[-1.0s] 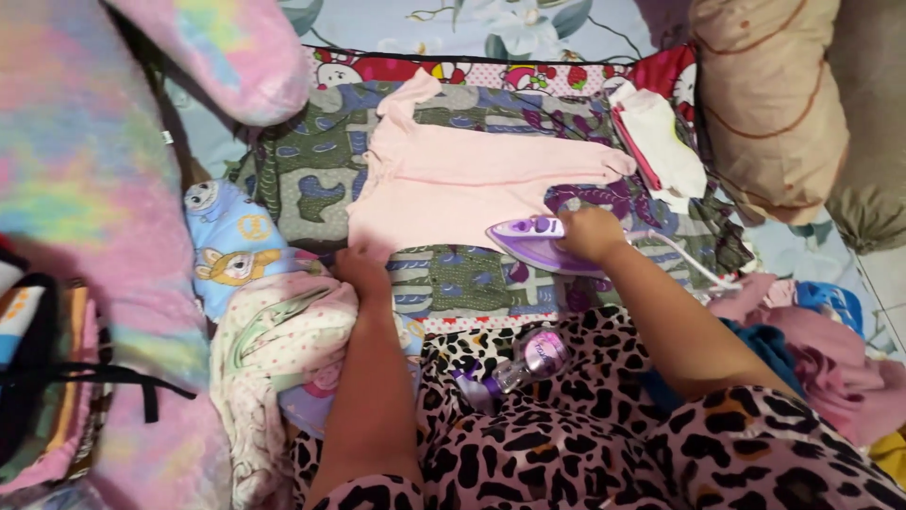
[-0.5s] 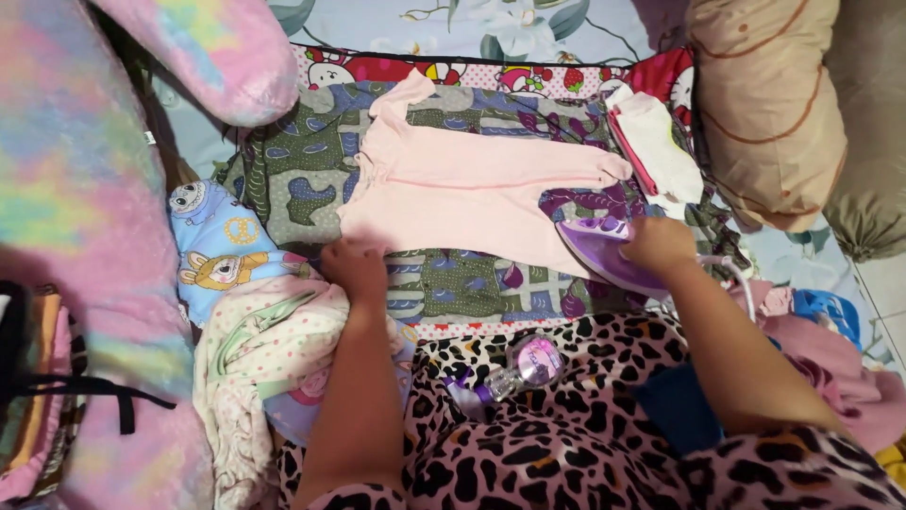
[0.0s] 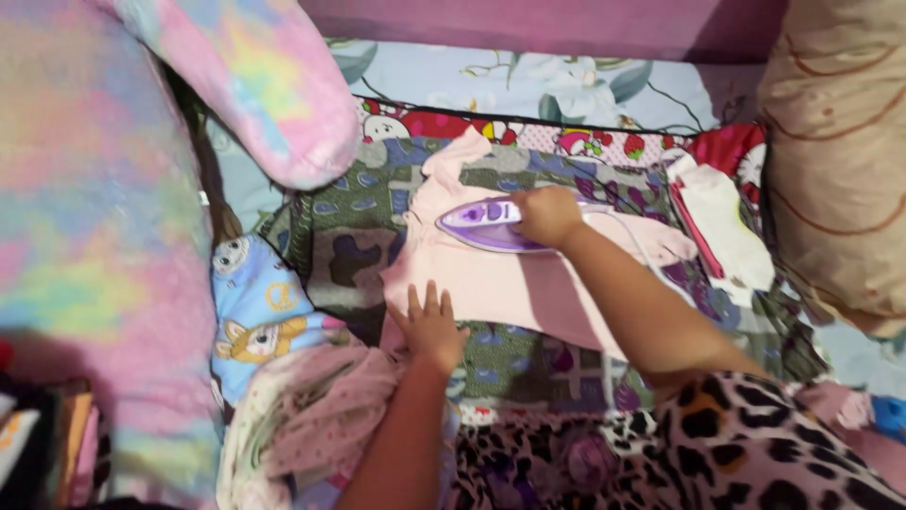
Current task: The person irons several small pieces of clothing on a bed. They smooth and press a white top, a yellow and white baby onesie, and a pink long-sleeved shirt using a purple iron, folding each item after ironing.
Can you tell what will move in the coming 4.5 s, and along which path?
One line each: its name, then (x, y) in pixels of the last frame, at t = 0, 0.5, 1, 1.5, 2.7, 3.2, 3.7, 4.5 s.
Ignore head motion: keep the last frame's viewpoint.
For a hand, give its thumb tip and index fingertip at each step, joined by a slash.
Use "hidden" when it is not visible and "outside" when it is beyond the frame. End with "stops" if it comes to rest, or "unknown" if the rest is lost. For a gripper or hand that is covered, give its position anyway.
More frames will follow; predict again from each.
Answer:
purple and white iron: (503, 225) (501, 218) (615, 227) (673, 224) (650, 326) (672, 369) (737, 372) (776, 391)
pink long-sleeved baby onesie: (498, 264) (498, 264) (498, 264) (498, 264) (498, 264) (498, 264) (498, 264) (526, 268)
left hand: (471, 324)/(444, 290) (470, 332)/(443, 294) (466, 329)/(440, 294) (465, 325)/(441, 297) (467, 327)/(445, 290) (443, 328)/(436, 300) (408, 326)/(376, 309) (426, 311)/(417, 303)
right hand: (515, 225)/(520, 208) (504, 216)/(512, 204) (621, 231)/(627, 216) (683, 230)/(687, 219) (659, 317)/(664, 315) (668, 365)/(674, 351) (697, 352)/(745, 322) (474, 368)/(481, 364)

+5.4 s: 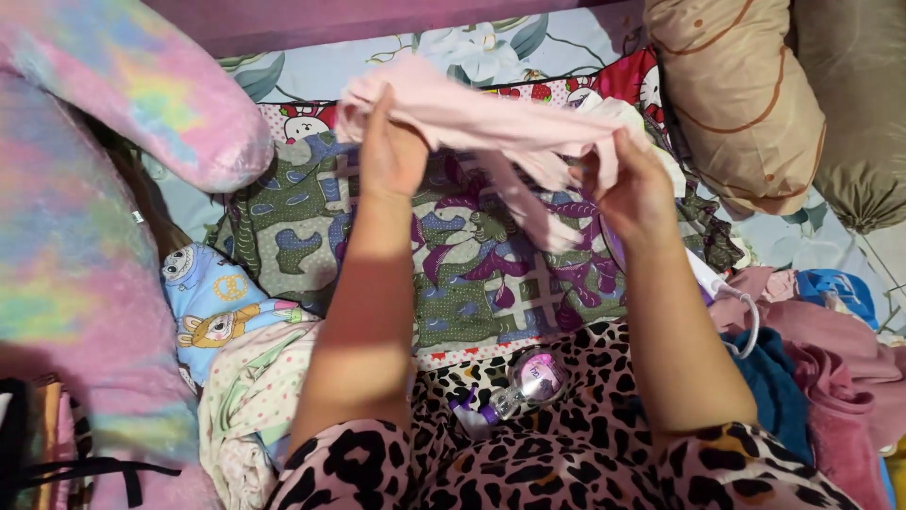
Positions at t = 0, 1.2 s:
purple and white iron: (682, 269) (649, 266)
pink long-sleeved baby onesie: (488, 125) (385, 245)
left hand: (390, 85)/(406, 66) (438, 323)/(400, 309)
right hand: (615, 134)/(603, 133) (639, 253)/(655, 245)

